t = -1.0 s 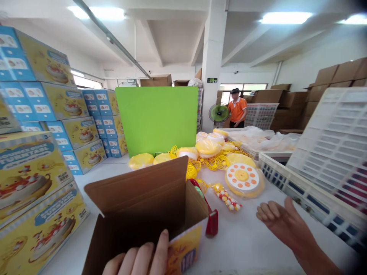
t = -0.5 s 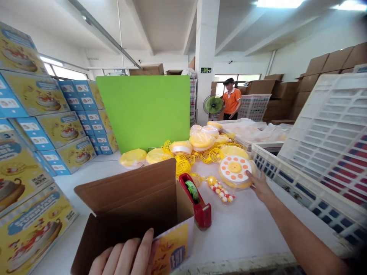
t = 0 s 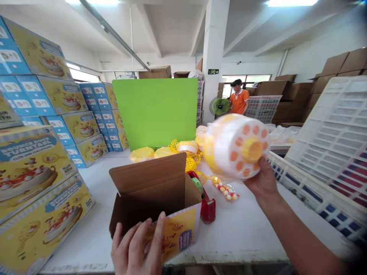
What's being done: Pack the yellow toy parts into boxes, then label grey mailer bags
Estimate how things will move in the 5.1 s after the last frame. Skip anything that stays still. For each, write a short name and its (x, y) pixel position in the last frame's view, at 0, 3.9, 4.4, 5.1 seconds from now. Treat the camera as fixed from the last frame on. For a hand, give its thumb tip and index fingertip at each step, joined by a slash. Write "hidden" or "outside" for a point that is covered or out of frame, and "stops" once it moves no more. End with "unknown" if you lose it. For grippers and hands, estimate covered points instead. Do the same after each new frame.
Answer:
yellow and blue toy box: (156, 210) (162, 217) stops
wrapped yellow and white toy turntable: (236, 147) (143, 218) stops
yellow plastic mesh baskets: hidden outside (228, 242) (244, 252)
left hand: (151, 236)/(163, 217) outside/(253, 257) outside/(226, 259) outside/(231, 267)
right hand: (256, 157)/(248, 147) outside/(256, 259) (248, 272)/(221, 204) outside/(245, 218)

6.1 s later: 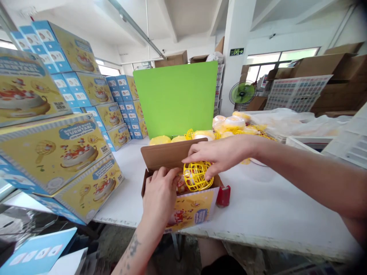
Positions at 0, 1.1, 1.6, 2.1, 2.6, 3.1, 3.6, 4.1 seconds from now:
yellow and blue toy box: (181, 192) (182, 194) (183, 197) (187, 197) (185, 196) (185, 195) (176, 189) (177, 185)
yellow plastic mesh baskets: (198, 174) (198, 182) hidden hidden hidden hidden hidden hidden
left hand: (177, 175)/(180, 171) (143, 170)/(146, 163) (156, 184)/(158, 177) (179, 187)/(179, 174) (180, 205)/(177, 175) (177, 196)/(179, 174) (162, 201)/(174, 183) (175, 198)/(183, 181)
right hand: (204, 182)/(182, 167) (211, 170)/(204, 160) (207, 171)/(204, 165) (193, 150)/(181, 150) (207, 199)/(188, 171) (208, 197)/(189, 178) (202, 178)/(187, 170) (204, 180)/(191, 170)

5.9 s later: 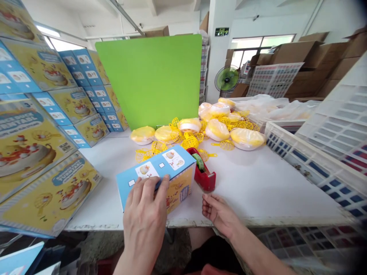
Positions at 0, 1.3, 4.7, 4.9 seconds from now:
yellow and blue toy box: hidden hidden (84, 262) (104, 243)
left hand: (161, 192)/(167, 176) (183, 177)/(174, 150) unknown
right hand: (202, 193)/(205, 198) (180, 207)/(187, 216) (122, 222)/(131, 182) unknown

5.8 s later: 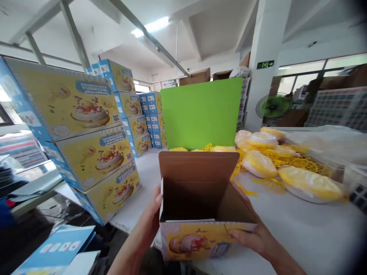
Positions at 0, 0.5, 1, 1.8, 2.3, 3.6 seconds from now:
yellow and blue toy box: (204, 210) (194, 218) (194, 216) (193, 216) (190, 205) (195, 198)
left hand: (164, 192)/(168, 179) (162, 196)/(158, 183) (173, 220)/(174, 190) (169, 225)/(178, 193) (188, 214)/(196, 199) (202, 199)/(204, 191)
right hand: (233, 227)/(230, 186) (225, 200)/(217, 172) (231, 215)/(214, 183) (226, 221)/(208, 193) (231, 200)/(221, 188) (230, 227)/(232, 238)

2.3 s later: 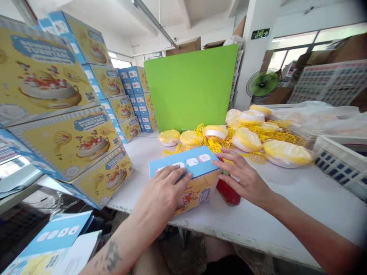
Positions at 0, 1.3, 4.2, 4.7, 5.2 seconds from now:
yellow and blue toy box: (185, 182) (190, 175) hidden hidden (186, 174)
wrapped yellow and white toy turntable: (215, 132) (215, 132) (215, 132) (215, 131) (236, 88)
left hand: (183, 190)/(190, 176) (196, 175)/(198, 168) unknown
right hand: (223, 173)/(214, 164) (222, 196)/(223, 204) (216, 145)/(214, 131) (213, 135)/(219, 125) (263, 73)/(250, 74)

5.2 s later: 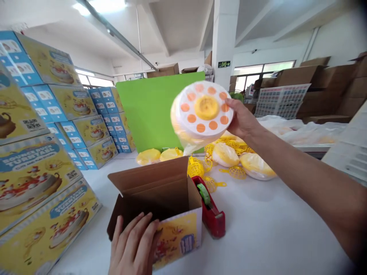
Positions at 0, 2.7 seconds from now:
yellow and blue toy box: (156, 214) (167, 221)
wrapped yellow and white toy turntable: (202, 112) (173, 214)
left hand: (152, 235)/(156, 221) (155, 232)/(147, 213)
right hand: (221, 100)/(212, 99) (242, 123)/(245, 122)

